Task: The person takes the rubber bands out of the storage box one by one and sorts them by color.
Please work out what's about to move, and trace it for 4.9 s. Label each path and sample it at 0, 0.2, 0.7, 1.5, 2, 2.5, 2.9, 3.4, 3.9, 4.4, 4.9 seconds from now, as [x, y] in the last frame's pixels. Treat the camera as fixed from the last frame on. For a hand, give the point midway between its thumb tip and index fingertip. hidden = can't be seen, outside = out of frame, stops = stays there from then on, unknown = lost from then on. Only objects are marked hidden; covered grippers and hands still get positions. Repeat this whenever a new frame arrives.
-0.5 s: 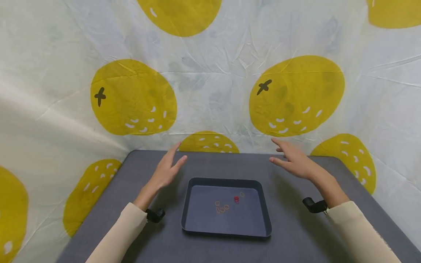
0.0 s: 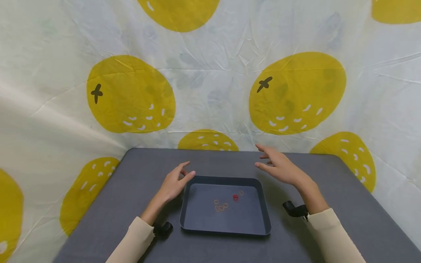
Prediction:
orange rubber band: [216, 202] [216, 202] [216, 202] [216, 202] [216, 202] [216, 202] [217, 201] [217, 202] [217, 201] [225, 193] [244, 181]
left hand: [196, 167] [198, 172] [199, 179] stops
right hand: [259, 155] [252, 158] [238, 163] [217, 182] [219, 196] [220, 200] [221, 201] [223, 202] [222, 200] [230, 192] [250, 181]

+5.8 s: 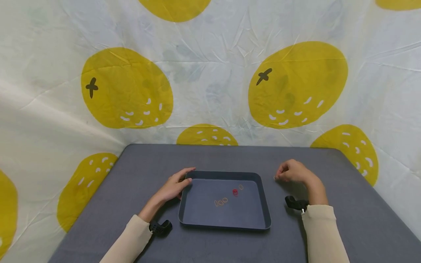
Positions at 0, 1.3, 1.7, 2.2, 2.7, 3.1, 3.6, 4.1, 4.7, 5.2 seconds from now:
right hand: [283, 179] [283, 174] [277, 167] [265, 164] [250, 169] [237, 174] [227, 183] [220, 195] [219, 202] [220, 203]

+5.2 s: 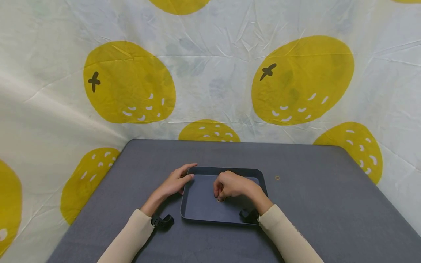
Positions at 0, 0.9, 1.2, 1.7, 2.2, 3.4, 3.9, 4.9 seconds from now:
orange rubber band: [218, 199] [219, 199] [220, 196] [226, 188] [230, 184] stops
right hand: [222, 200] [222, 198] [224, 195] [231, 188] [235, 184] stops

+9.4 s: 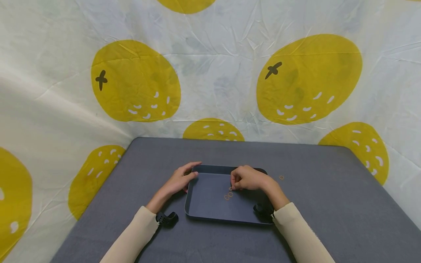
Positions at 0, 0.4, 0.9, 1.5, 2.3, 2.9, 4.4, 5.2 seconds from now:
orange rubber band: [230, 189] [230, 189] [230, 188] [229, 190] [230, 187] [236, 181] [288, 176] [289, 179]
right hand: [238, 188] [239, 188] [238, 188] [237, 189] [237, 186] [243, 182] [296, 178] [298, 181]

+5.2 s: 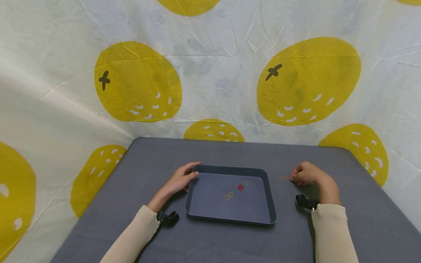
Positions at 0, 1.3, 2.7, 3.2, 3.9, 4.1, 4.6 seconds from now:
right hand: [298, 181] [283, 166] [259, 174] [252, 175] [245, 179] stops

